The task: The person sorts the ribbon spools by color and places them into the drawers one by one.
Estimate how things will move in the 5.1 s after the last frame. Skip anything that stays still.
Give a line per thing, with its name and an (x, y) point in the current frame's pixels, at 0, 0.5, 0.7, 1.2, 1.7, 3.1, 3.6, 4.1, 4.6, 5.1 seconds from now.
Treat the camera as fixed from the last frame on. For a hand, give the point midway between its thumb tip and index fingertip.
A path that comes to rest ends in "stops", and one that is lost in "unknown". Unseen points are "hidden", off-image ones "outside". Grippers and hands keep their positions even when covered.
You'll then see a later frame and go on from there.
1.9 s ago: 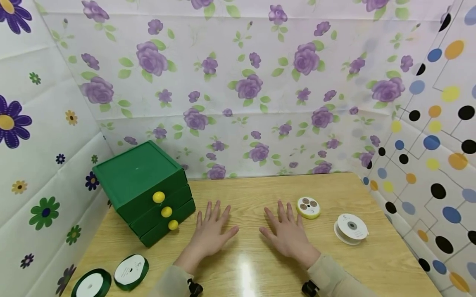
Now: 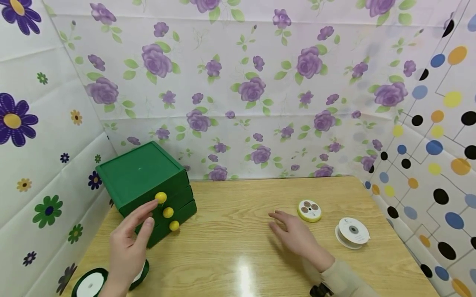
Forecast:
green plastic drawer cabinet: (147, 188) (147, 188) (147, 188) (147, 188) (148, 190) (178, 190) (216, 188) (233, 186) (237, 183) (241, 178)
green drawer with yellow knob: (155, 195) (155, 195) (155, 195) (155, 195) (156, 195) (182, 198) (215, 202) (233, 200) (238, 195) (240, 190)
left hand: (155, 207) (113, 195) (106, 194) (112, 193) (113, 191) (143, 188) (182, 183) (201, 178) (207, 174) (210, 169)
right hand: (266, 216) (268, 215) (268, 215) (270, 216) (269, 219) (264, 220) (262, 204) (267, 184) (266, 177) (269, 173)

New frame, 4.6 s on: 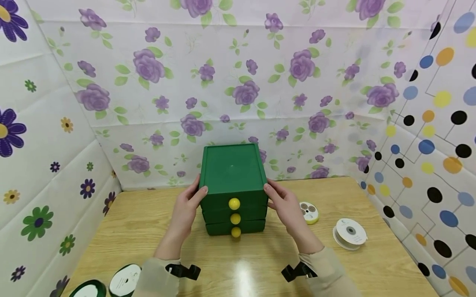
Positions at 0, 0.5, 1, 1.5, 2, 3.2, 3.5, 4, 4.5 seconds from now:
right hand: (262, 181) (265, 176) (266, 178) (266, 194) (243, 205) (232, 200) (233, 197) (233, 197) (233, 203)

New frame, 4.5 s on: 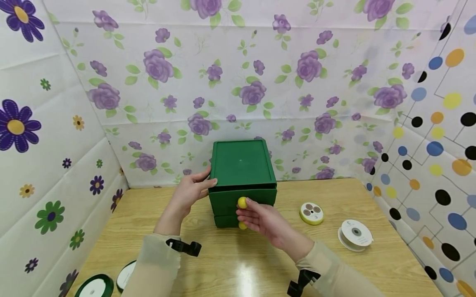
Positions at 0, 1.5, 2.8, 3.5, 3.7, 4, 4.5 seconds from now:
green drawer with yellow knob: (242, 196) (243, 205) (243, 207) stops
right hand: (239, 202) (240, 221) (240, 227) (241, 233) (244, 236) (252, 247) (277, 240)

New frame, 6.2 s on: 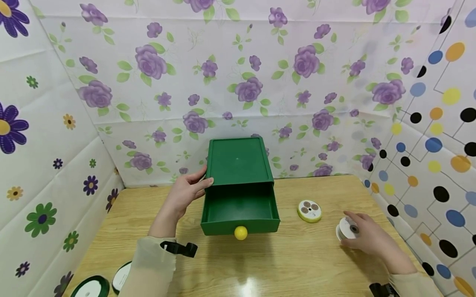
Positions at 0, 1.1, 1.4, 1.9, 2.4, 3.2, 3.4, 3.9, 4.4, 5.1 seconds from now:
white spool of pale gold ribbon: (352, 232) (352, 233) (351, 233) (352, 232) (351, 233) (346, 229) (341, 225) (319, 216) (297, 204) (266, 198)
right hand: (336, 224) (339, 226) (338, 226) (338, 227) (339, 226) (334, 218) (329, 214) (309, 204) (291, 193) (264, 187)

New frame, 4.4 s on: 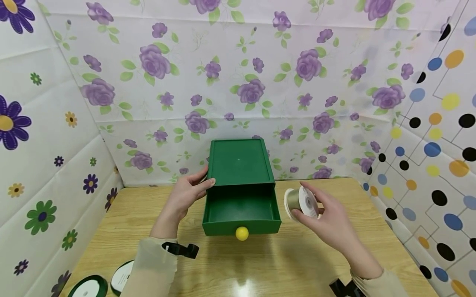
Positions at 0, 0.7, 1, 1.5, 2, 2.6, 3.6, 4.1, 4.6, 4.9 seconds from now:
white spool of pale gold ribbon: (302, 204) (275, 196) (268, 197) (257, 197) (251, 204) (251, 206) (245, 209) stops
right hand: (292, 194) (266, 188) (259, 189) (247, 191) (242, 200) (241, 202) (235, 206) (236, 207) stops

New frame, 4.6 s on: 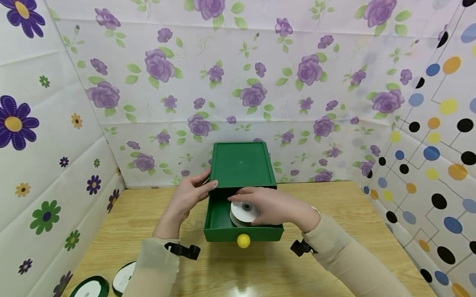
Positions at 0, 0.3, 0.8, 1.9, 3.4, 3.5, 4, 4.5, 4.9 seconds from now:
right hand: (237, 211) (237, 211) (241, 210) (276, 211) (244, 253) (243, 254) (236, 251) (237, 245) (238, 243)

